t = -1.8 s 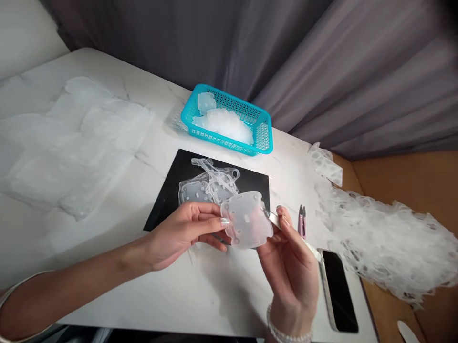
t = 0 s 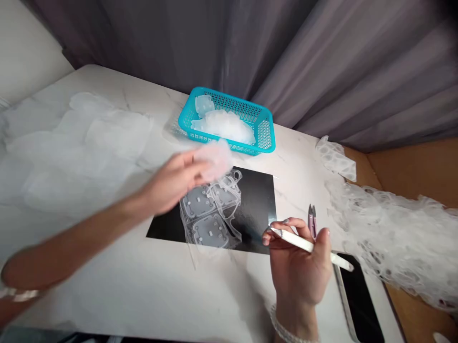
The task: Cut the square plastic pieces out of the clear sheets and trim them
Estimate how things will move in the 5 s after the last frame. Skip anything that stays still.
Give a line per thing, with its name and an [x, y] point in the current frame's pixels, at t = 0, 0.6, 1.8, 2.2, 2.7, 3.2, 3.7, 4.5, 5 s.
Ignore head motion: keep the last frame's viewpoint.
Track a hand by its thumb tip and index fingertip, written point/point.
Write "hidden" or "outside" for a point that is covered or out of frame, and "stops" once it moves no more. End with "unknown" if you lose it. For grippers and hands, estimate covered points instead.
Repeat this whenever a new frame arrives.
white-handled craft knife: [311, 248] [262, 241] [255, 213] [234, 215] [226, 224] [317, 215] [334, 232] [304, 252] [280, 244]
clear molded plastic sheet with cut-out holes: [213, 210] [212, 204] [228, 205] [224, 201] [224, 200] [222, 211] [206, 209] [207, 190] [207, 190]
translucent square plastic piece: hidden hidden [224, 186] [224, 186] [224, 186] [266, 186] [269, 193] [210, 213] [214, 221]
left hand: [220, 158]/[228, 149] [199, 177]/[213, 169] [203, 212]/[217, 201] [203, 210]/[211, 200] [202, 210]/[211, 197] [200, 209]/[213, 196] [196, 197]/[205, 193] [185, 186]/[223, 199] [191, 192]/[228, 209]
right hand: [331, 226]/[289, 227] [252, 215]/[224, 211] [231, 196]/[230, 199] [214, 195]/[213, 201] [215, 200]/[210, 196] [283, 193]/[284, 185] [303, 201]/[299, 190] [276, 203]/[271, 222] [234, 215]/[257, 225]

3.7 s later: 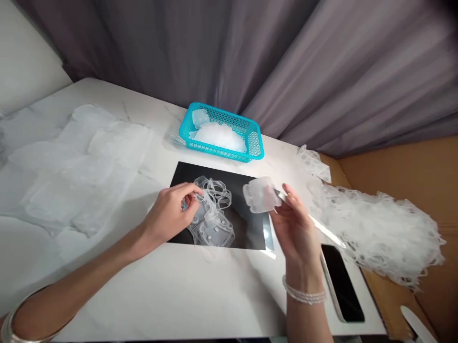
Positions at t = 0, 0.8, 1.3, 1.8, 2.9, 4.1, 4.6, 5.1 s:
white-handled craft knife: [313, 220] [292, 238] [273, 235] [281, 236] [233, 237] [245, 236] [228, 242] [223, 252]
clear molded plastic sheet with cut-out holes: [210, 210] [211, 192] [211, 192] [211, 192] [217, 209] [227, 195] [222, 191] [222, 192]
translucent square plastic piece: [261, 194] [210, 215] [214, 222] [219, 224] hidden hidden hidden hidden
left hand: [199, 199]/[207, 196] [190, 190]/[222, 200] [195, 195]/[227, 209] [202, 203]/[231, 214] [202, 191]/[205, 184] [199, 236]/[209, 221] [200, 238]/[207, 219] [198, 235]/[205, 227]
right hand: [289, 197]/[285, 189] [268, 201]/[265, 217] [234, 213]/[254, 222] [241, 212]/[260, 222] [236, 213]/[232, 220] [222, 220]/[216, 214] [212, 221]/[203, 215] [213, 226]/[202, 217]

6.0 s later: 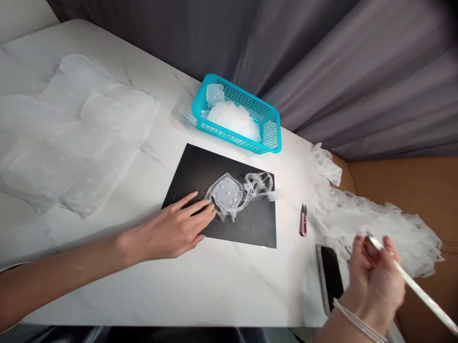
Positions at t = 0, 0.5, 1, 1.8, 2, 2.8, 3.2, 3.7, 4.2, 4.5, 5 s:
white-handled craft knife: [414, 285] [283, 234] [284, 240] [282, 254] [302, 270] [289, 273] [286, 265] [295, 240] [282, 193] [278, 229] [254, 225]
translucent square plastic piece: [358, 238] [240, 218] [231, 223] [225, 216] [223, 216] [216, 219] [220, 226] [239, 200] hidden hidden hidden
left hand: [202, 232]/[219, 217] [221, 225]/[235, 217] [213, 222]/[224, 216] [201, 203]/[222, 201] [196, 195]/[221, 203] [208, 218]/[215, 207] [211, 222]/[222, 214] [200, 210]/[211, 196] [214, 228]/[221, 206] [218, 218]/[219, 193] [221, 231]/[218, 201]
right hand: [375, 241]/[381, 236] [280, 223]/[275, 217] [276, 227]/[270, 220] [263, 232]/[251, 219] [287, 235]/[272, 217] [262, 225]/[255, 238] [244, 224]/[261, 236] [257, 198]/[276, 213] [272, 158]/[251, 158] [266, 198]/[254, 189] [230, 207]/[224, 200]

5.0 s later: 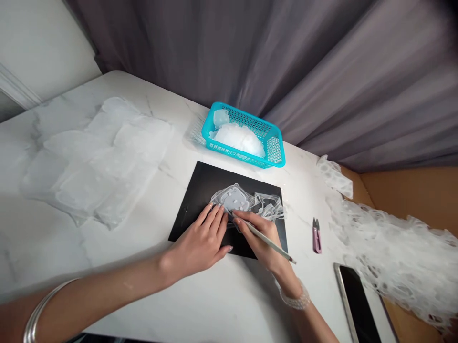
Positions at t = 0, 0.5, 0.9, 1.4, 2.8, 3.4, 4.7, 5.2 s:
white-handled craft knife: [263, 238] [259, 250] [258, 249] [261, 242] [249, 251] [406, 249] [293, 259] [316, 239]
clear molded plastic sheet with cut-out holes: [249, 204] [249, 206] [249, 204] [248, 202] [251, 202] [238, 223] [242, 241] [242, 241]
translucent square plastic piece: [233, 199] [233, 199] [233, 199] [233, 199] [231, 191] [342, 202] [226, 209] [219, 219]
left hand: [231, 244]/[227, 215] [229, 243]/[227, 215] [225, 242]/[228, 219] [224, 241]/[227, 220] [220, 242]/[226, 221] [221, 236]/[229, 214] [202, 196]/[233, 204] [200, 195]/[233, 207]
right hand: [238, 220]/[232, 213] [237, 222]/[229, 219] [238, 224]/[228, 218] [237, 223]/[228, 217] [231, 220]/[219, 208] [368, 213]/[372, 201] [254, 231]/[245, 230] [317, 211]/[290, 233]

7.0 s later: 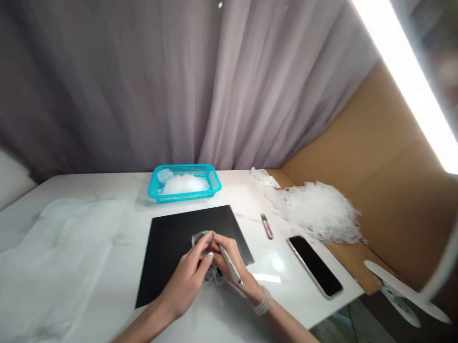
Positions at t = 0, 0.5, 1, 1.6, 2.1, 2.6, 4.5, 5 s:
white-handled craft knife: [229, 262] [347, 208] [278, 235] [256, 256] [249, 261] [160, 241] [235, 214] [362, 223]
clear molded plastic sheet with cut-out holes: [210, 257] [340, 198] hidden hidden hidden hidden hidden hidden
clear plastic sheet of molded squares: hidden hidden [59, 262] [66, 259] [50, 265] [90, 278] [210, 291] [230, 227]
thin translucent backing film: hidden hidden hidden hidden hidden [94, 276] [205, 310] [56, 335]
right hand: [213, 250]/[220, 257] [340, 198]/[350, 203] [263, 231]/[267, 230] [235, 250]/[237, 243] [226, 252]/[228, 248] [145, 249]/[166, 240] [227, 206]/[231, 209] [337, 197]/[354, 212]

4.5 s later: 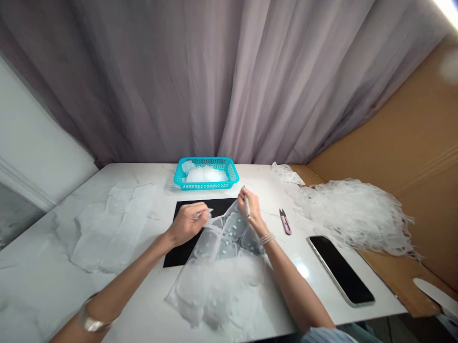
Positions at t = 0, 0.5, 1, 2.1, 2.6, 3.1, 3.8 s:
white-handled craft knife: [247, 205] [386, 220] [244, 211] hidden [265, 216] [258, 228] [246, 231]
clear plastic sheet of molded squares: [218, 267] [240, 215] [220, 256] hidden [214, 240] [208, 241] [206, 240]
thin translucent backing film: [215, 284] [109, 267] [126, 229] hidden [113, 234] stops
right hand: [239, 197]/[243, 200] [358, 191]/[377, 208] [247, 203]/[245, 204] unknown

